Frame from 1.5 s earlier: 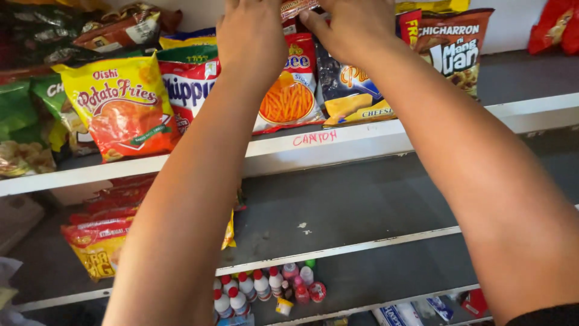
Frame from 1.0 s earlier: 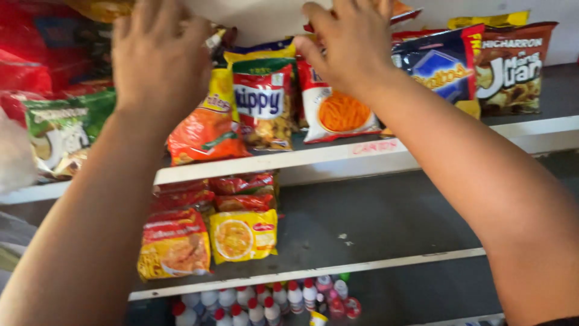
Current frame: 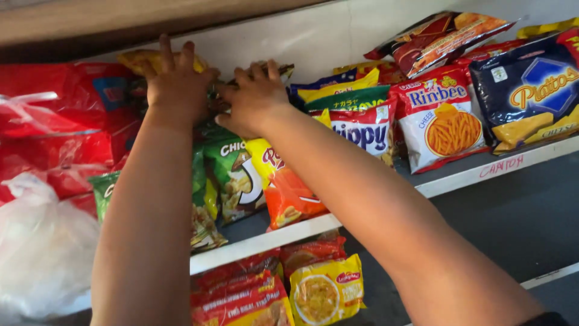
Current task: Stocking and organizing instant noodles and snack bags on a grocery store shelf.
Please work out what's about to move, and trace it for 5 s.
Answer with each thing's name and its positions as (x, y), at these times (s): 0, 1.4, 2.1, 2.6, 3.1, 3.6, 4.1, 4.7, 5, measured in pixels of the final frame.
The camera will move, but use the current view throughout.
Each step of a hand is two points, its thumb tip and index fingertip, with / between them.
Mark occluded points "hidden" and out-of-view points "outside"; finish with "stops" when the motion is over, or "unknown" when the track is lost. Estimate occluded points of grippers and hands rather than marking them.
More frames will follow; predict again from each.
yellow Pancit Canton noodle pack: (154, 62) (161, 75) (138, 61) (142, 53) (117, 61) (222, 73) (266, 103) (414, 231) (498, 298)
green Pancit Canton noodle pack: hidden (211, 97) (211, 66) (250, 68) (253, 66) (294, 103) (329, 160) (359, 210) (371, 230)
green Pancit Canton noodle pack: hidden (210, 112) (215, 91) (249, 89) (257, 93) hidden hidden hidden hidden
green Pancit Canton noodle pack: hidden (211, 127) (209, 116) (239, 112) (250, 124) hidden hidden hidden (464, 225)
left hand: (209, 100)/(216, 68) (199, 90)/(193, 85) (169, 81)/(182, 55) (209, 72)/(222, 49) (200, 83)/(212, 56) (253, 98)/(258, 80) (265, 143)/(291, 113) (540, 291)/outside outside
right hand: (218, 121)/(217, 84) (223, 137)/(220, 114) (231, 122)/(230, 113) (241, 119)/(254, 94) (251, 113)/(254, 90) (254, 118)/(251, 93) (291, 165)/(290, 145) (405, 226)/(400, 211) (420, 225)/(417, 212)

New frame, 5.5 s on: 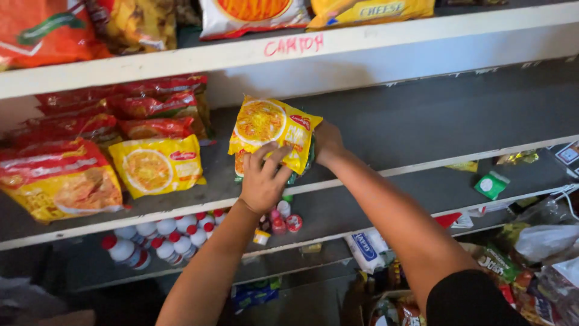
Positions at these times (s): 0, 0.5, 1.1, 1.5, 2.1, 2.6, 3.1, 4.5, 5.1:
yellow Pancit Canton noodle pack: (273, 129) (332, 111) (344, 125) (327, 120) (160, 168) (136, 171) (114, 181) (143, 185) (143, 185)
green Pancit Canton noodle pack: (246, 163) (278, 135) (278, 135) (278, 135) (278, 135) (278, 135) (278, 135) (293, 140) (294, 139)
green Pancit Canton noodle pack: (306, 161) (373, 127) (380, 139) stops
left hand: (286, 174)/(287, 169) (339, 152)/(342, 142) (334, 112)/(319, 91) (326, 125)/(312, 107) (138, 183)/(142, 180) (90, 197)/(85, 199) (123, 198)/(119, 191) (268, 126)/(261, 127) (273, 152)/(264, 140)
right hand: (298, 140)/(302, 131) (380, 127)/(389, 114) (379, 115)/(383, 117) (337, 136)/(339, 125) (199, 163)/(205, 139) (170, 165)/(174, 156) (168, 185)/(171, 163) (325, 147)/(335, 136) (328, 148)/(341, 127)

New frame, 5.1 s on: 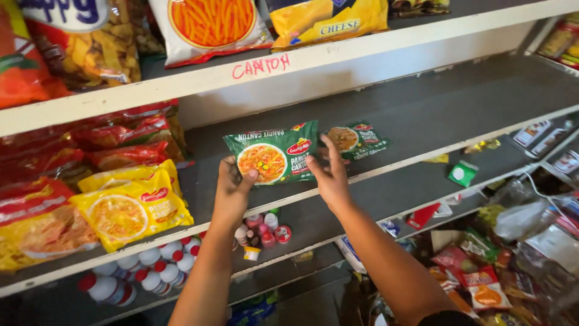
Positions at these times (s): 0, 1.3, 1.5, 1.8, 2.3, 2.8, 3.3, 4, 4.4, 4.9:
green Pancit Canton noodle pack: (273, 156) (234, 127) (230, 129) (218, 124) (203, 123) (210, 116) stops
green Pancit Canton noodle pack: (277, 169) (277, 169) (277, 169) (277, 169) (277, 169) (275, 164) (271, 167) (264, 176) (259, 167) (230, 150)
left hand: (254, 170)/(245, 159) (202, 124)/(199, 128) (200, 124)/(198, 127) (207, 125)/(203, 123) (228, 133)/(209, 120) (242, 142)/(227, 154) (242, 166)/(240, 162) (229, 172)/(228, 171) (219, 160)/(219, 159) (200, 150)/(196, 145)
right hand: (307, 159)/(317, 139) (252, 114)/(258, 120) (250, 119)/(253, 123) (239, 126)/(247, 124) (229, 131)/(229, 122) (281, 150)/(293, 139) (300, 149)/(298, 144) (296, 155)/(293, 158) (300, 146)/(299, 150) (258, 140)/(256, 139)

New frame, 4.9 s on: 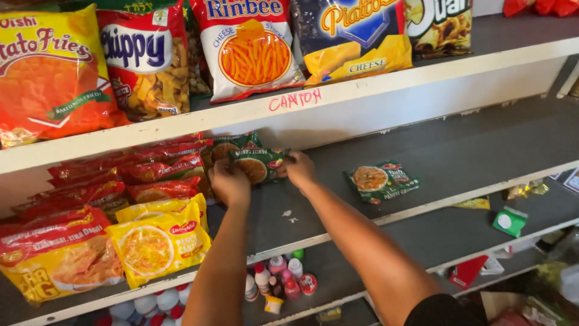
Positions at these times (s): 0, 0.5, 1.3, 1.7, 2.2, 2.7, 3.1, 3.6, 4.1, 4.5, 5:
green Pancit Canton noodle pack: (258, 167) (238, 157) (235, 154) (233, 155) (253, 152) (253, 152) (253, 152) (253, 152) hidden hidden hidden
green Pancit Canton noodle pack: (381, 181) (381, 181) (381, 181) (381, 181) (380, 177) (315, 187) (305, 192) (295, 192) (259, 163) (250, 161) (250, 163)
left hand: (232, 167)/(228, 162) (251, 173)/(243, 151) (250, 176)/(235, 152) (257, 170)/(245, 150) (312, 189)/(305, 187) (276, 184)/(281, 183) (268, 186)/(271, 187) (263, 181)/(260, 185) (247, 171)/(229, 163) (260, 181)/(244, 162) (260, 187)/(246, 163)
right hand: (283, 159)/(281, 158) (254, 160)/(260, 146) (255, 163)/(253, 149) (263, 166)/(270, 146) (386, 164)/(402, 166) (333, 165)/(333, 155) (329, 167)/(323, 180) (310, 180)/(308, 179) (280, 155)/(280, 152) (271, 162)/(275, 148) (264, 173)/(265, 151)

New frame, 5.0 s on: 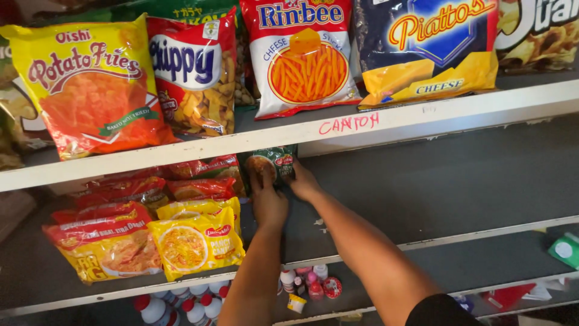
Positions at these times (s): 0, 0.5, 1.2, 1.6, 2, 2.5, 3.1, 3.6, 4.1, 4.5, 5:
green Pancit Canton noodle pack: (270, 166) (270, 167) (255, 172) stops
Oishi Potato Fries bag: (92, 89) (92, 89) (92, 89) (99, 70) (103, 62) (123, 61) (121, 93) stops
left hand: (278, 193)/(265, 166) (281, 191)/(274, 171) (227, 237)/(228, 222) (13, 114)/outside (26, 130)/outside (27, 145)/outside outside outside outside outside outside
right hand: (284, 177)/(287, 153) (305, 167)/(319, 146) (260, 194)/(250, 185) (93, 122)/(58, 61) (114, 130)/(65, 83) (97, 129)/(78, 58) outside outside outside outside outside

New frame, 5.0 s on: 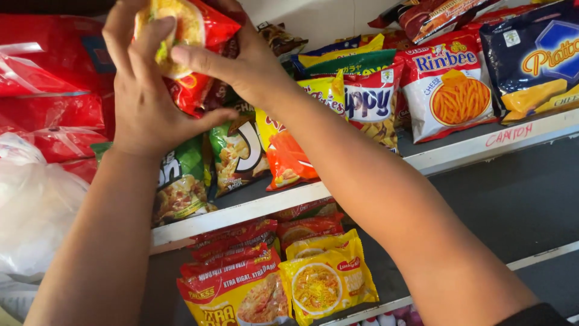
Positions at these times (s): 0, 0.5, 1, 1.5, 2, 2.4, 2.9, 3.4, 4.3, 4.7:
red Lucky Me noodle packs: (188, 50) (212, 44) (207, 51) (211, 43) (194, 57) (189, 61) (193, 69) (433, 194) (451, 214) (451, 202)
yellow instant noodle pack: hidden hidden hidden (170, 99) (104, 51) (63, 64) (53, 82) (337, 245) (437, 224) (424, 218)
left hand: (234, 110)/(161, 29) (188, 131)/(179, 112) (200, 144)/(197, 123) (184, 116)/(175, 94) (169, 65)/(86, 16) (109, 108)/(14, 70) (88, 146)/outside (377, 285)/(322, 235) (440, 217)/(423, 195) (428, 212)/(401, 199)
right hand: (185, 56)/(194, 1) (217, 33)/(237, 1) (217, 38)/(224, 12) (237, 17)/(237, 2) (235, 36)/(230, 24) (235, 50)/(217, 13) (251, 53)/(225, 23) (504, 187)/(417, 106) (457, 196)/(443, 190) (466, 178)/(466, 167)

